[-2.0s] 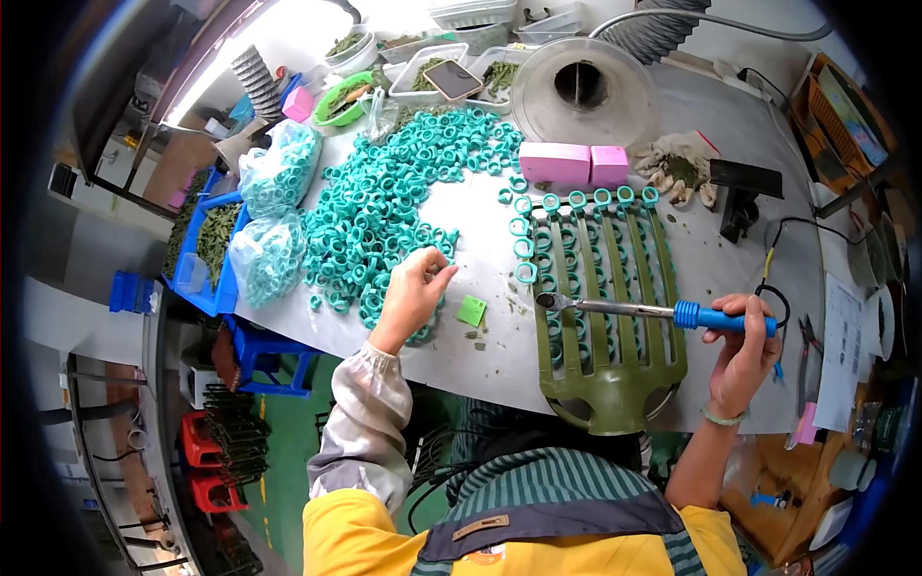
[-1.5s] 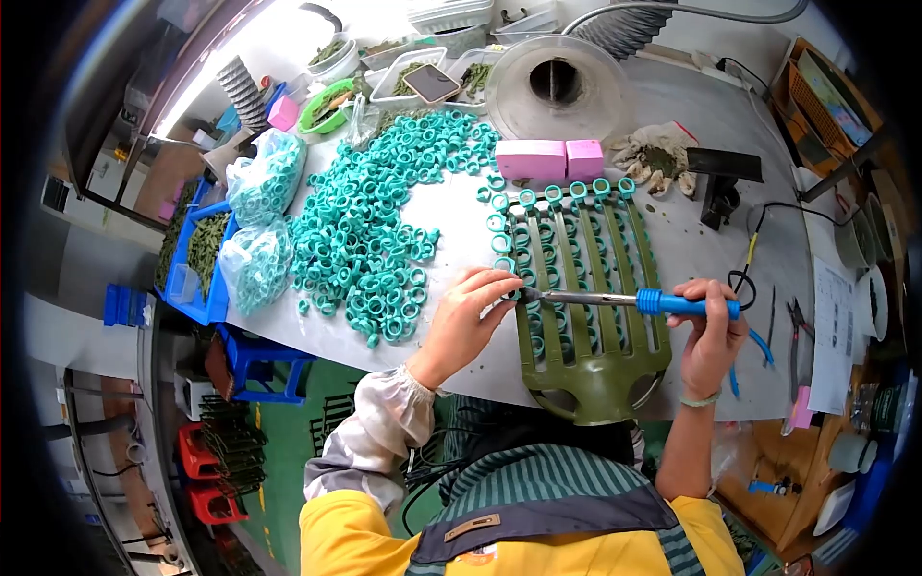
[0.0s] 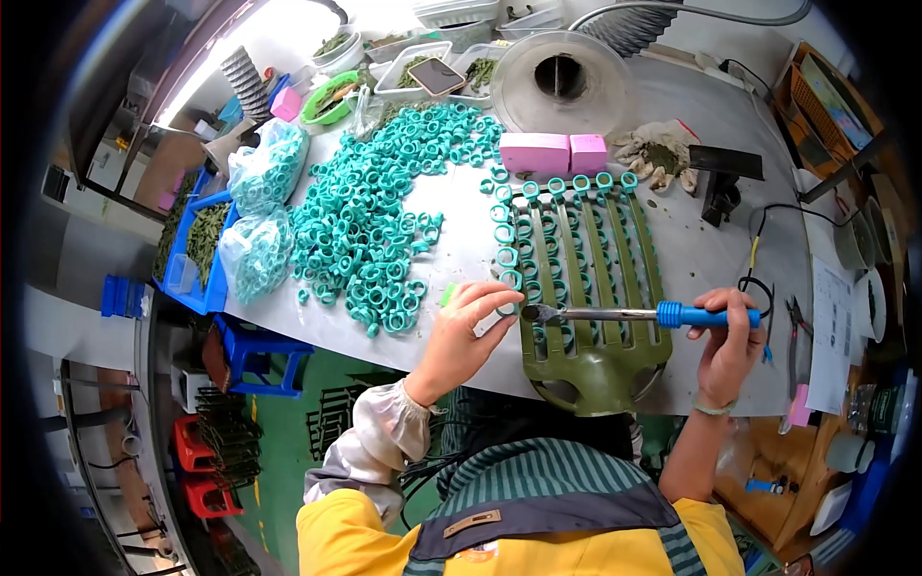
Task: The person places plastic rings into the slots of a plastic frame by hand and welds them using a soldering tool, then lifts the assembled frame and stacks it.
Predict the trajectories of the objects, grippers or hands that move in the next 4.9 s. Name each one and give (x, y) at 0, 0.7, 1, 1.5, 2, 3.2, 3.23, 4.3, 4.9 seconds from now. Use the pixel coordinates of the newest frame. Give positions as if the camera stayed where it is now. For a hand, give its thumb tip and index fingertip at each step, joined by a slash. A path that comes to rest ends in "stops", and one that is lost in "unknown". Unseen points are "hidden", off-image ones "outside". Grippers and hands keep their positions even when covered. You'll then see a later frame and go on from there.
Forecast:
blue-handled soldering iron: (645, 314) (656, 326) (659, 330) (646, 337) (665, 342) (663, 269) (661, 267) (655, 256) (658, 259)
teal plastic ring: hidden hidden (427, 269) (516, 334) stops
teal plastic ring: hidden hidden hidden hidden hidden (454, 244) (460, 241) (527, 210) (527, 210)
left hand: (509, 319)/(519, 297) (430, 241)/(415, 233) (440, 266)/(432, 276) (518, 350)/(527, 327) (440, 297)/(450, 275) (460, 251)/(466, 233) (467, 248)/(473, 230) (424, 226)/(426, 203) (430, 224)/(427, 223)
right hand: (737, 297)/(715, 307) (752, 303)/(731, 315) (756, 309)/(734, 322) (735, 313)/(715, 326) (762, 313)/(742, 325) (759, 265)/(737, 267) (757, 264)/(735, 266) (749, 255)/(727, 257) (752, 258)/(730, 260)

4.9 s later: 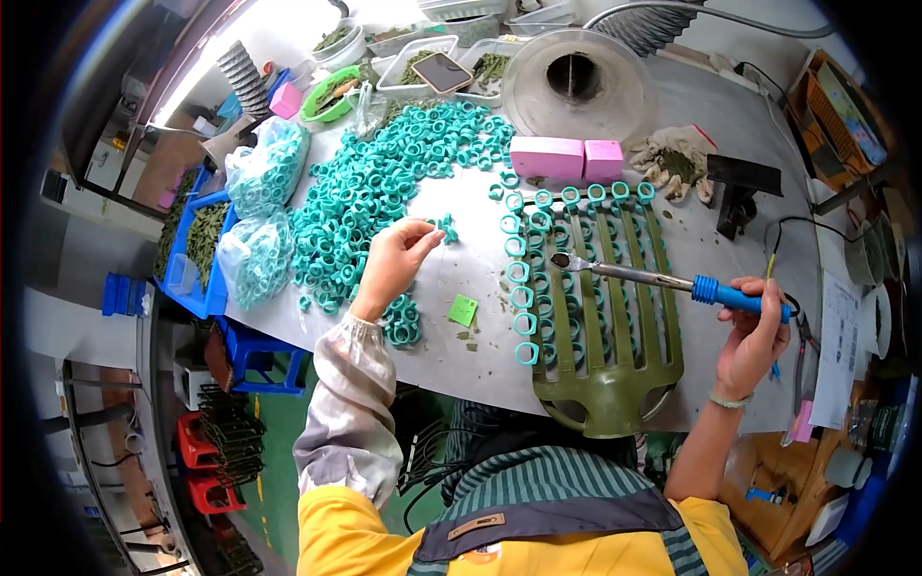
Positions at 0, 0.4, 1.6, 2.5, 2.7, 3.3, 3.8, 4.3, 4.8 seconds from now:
blue-handled soldering iron: (677, 284) (679, 285) (683, 301) (687, 317) (685, 319) (677, 319) (690, 336) stops
teal plastic ring: (436, 230) (516, 242) (543, 245) stops
teal plastic ring: hidden hidden (434, 217) (548, 270) stops
teal plastic ring: hidden hidden hidden hidden (457, 233) (554, 301) stops
left hand: (437, 235)/(433, 233) (522, 257)/(531, 231) (442, 224)/(444, 205) (498, 242)/(502, 225) (462, 240)/(462, 227) (553, 313)/(569, 291) (436, 234)/(422, 220) (447, 267)/(428, 263) (454, 299)/(454, 275)
right hand: (773, 289)/(750, 289) (770, 289)/(747, 290) (777, 302)/(755, 306) (778, 313)/(758, 318) (781, 314)/(760, 319) (763, 316)/(741, 321) (784, 325)/(764, 335) (789, 329)/(767, 336) (791, 334)/(770, 338)

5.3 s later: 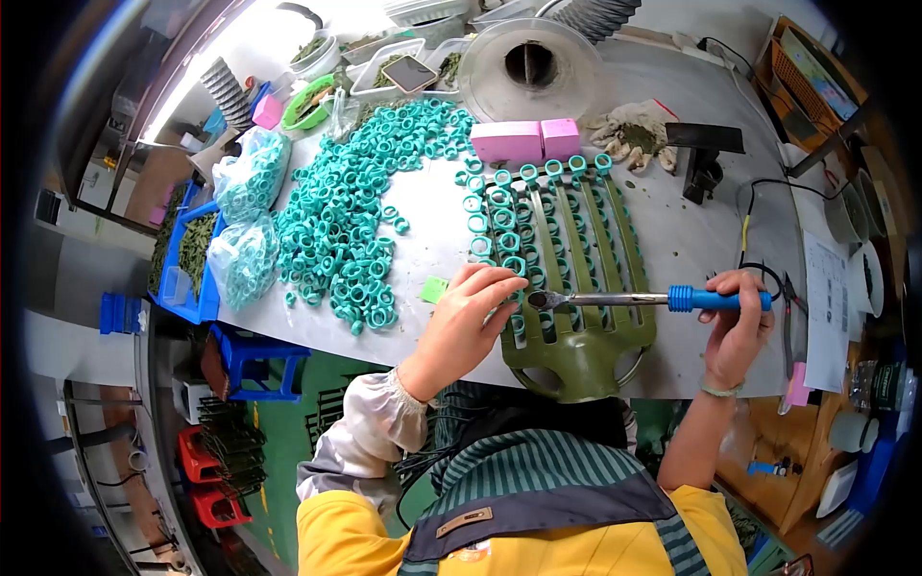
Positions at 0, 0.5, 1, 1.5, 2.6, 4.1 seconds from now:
blue-handled soldering iron: (653, 298) (661, 303) (661, 306) (665, 317) (682, 305) (660, 220)
teal plastic ring: hidden hidden (413, 230) (486, 320) (521, 321) (521, 321)
left hand: (513, 307)/(525, 282) (512, 296)/(525, 273) (418, 235)/(413, 224) (487, 338)/(499, 304) (384, 301)/(354, 265) (489, 196)/(494, 174)
right hand: (749, 280)/(728, 289) (757, 280)/(735, 293) (763, 284)/(741, 296) (763, 295)/(743, 307) (783, 286)/(762, 295) (752, 217)/(730, 222)

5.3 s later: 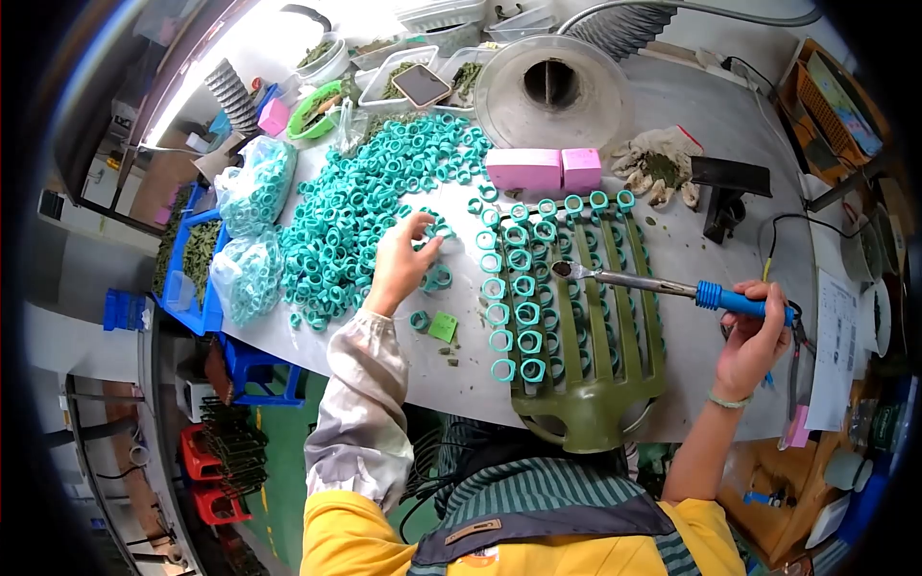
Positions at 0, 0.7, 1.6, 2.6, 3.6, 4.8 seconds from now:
blue-handled soldering iron: (680, 289) (683, 290) (677, 292) (687, 307) (695, 327) (686, 315)
teal plastic ring: (431, 230) (437, 256) (552, 258) stops
teal plastic ring: hidden hidden hidden hidden (454, 228) (554, 284)
left hand: (442, 239)/(433, 221) (437, 257)/(446, 248) (550, 268)/(563, 249) (540, 293)/(558, 270) (457, 245)/(455, 230) (554, 297)/(565, 275)
right hand: (777, 291)/(754, 295) (781, 291)/(757, 294) (764, 291)/(743, 293) (778, 308)/(755, 312) (792, 321)/(770, 328) (775, 312)/(752, 318)

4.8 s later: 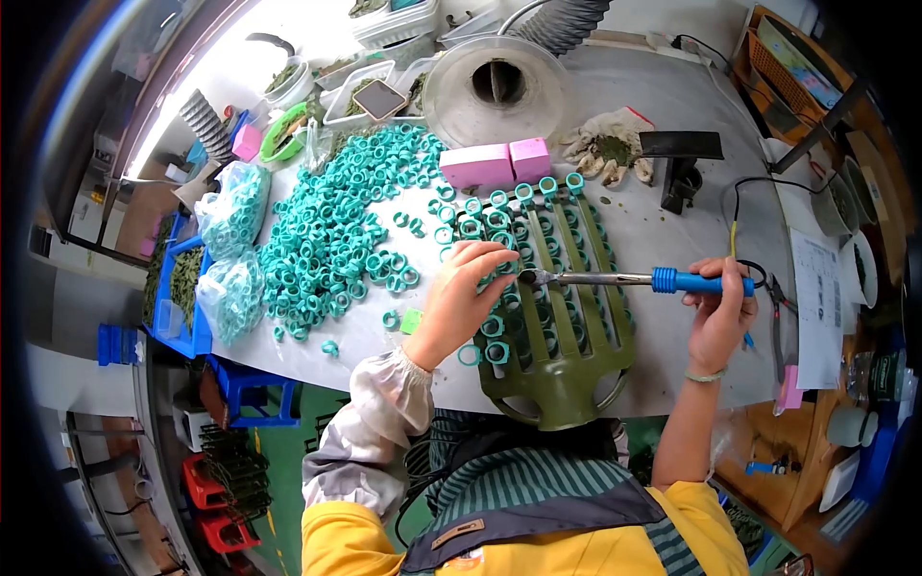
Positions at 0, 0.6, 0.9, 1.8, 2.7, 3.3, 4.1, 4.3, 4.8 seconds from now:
blue-handled soldering iron: (638, 279) (653, 286) (653, 290) (641, 297) (658, 314) (654, 318) (665, 331) stops
teal plastic ring: hidden hidden (402, 221) (519, 292) stops
teal plastic ring: hidden hidden hidden hidden (393, 265) (520, 322) stops
left hand: (508, 278)/(514, 255) (467, 240)/(469, 224) (410, 231)/(403, 223) (520, 307)/(528, 283) (408, 274)/(396, 257) (517, 338)/(529, 312) (383, 305)/(389, 283) (385, 300)/(389, 286) (392, 308)/(393, 287)
right hand: (732, 264)/(708, 273) (750, 269)/(729, 277) (752, 271)/(731, 282) (731, 279)/(709, 289) (760, 290)/(738, 302) (752, 295)/(730, 307) (769, 299)/(746, 313) (769, 299)/(745, 312) (775, 302)/(752, 317)

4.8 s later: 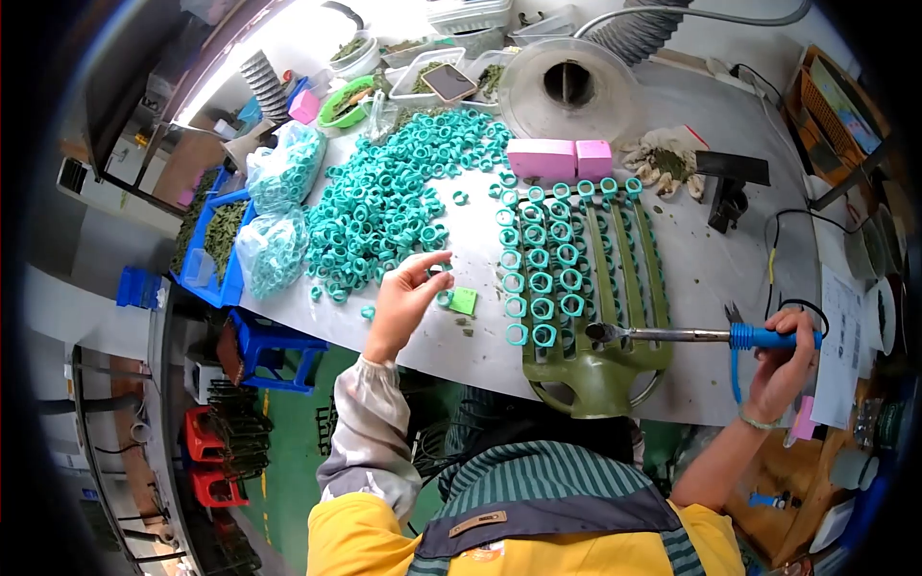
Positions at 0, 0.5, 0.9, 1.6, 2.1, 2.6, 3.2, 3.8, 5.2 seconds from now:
blue-handled soldering iron: (709, 336) (702, 338) (707, 339) (726, 322) (701, 241) (705, 245) (709, 257) (705, 257) (716, 281)
teal plastic ring: (439, 269) (578, 334) stops
teal plastic ring: (444, 298) (444, 298) (444, 298) (436, 280) (582, 209) stops
teal plastic ring: (460, 197) (460, 197) (460, 197) (460, 197) (460, 197) (460, 197) (457, 194) (590, 226) (590, 224)
left hand: (447, 277)/(451, 258) (577, 348)/(588, 327) (581, 347)/(594, 327) (432, 281)/(441, 269) (581, 219)/(592, 199) (589, 216)/(601, 200) (465, 201)/(457, 190) (589, 238)/(598, 218) (512, 243)/(521, 219)
right hand: (806, 318)/(785, 330) (789, 318)/(771, 328) (794, 315)/(775, 327) (819, 310)/(800, 322) (779, 246)/(758, 250) (782, 247)/(762, 251) (795, 258)/(773, 262) (782, 259)/(763, 264) (801, 280)/(781, 285)

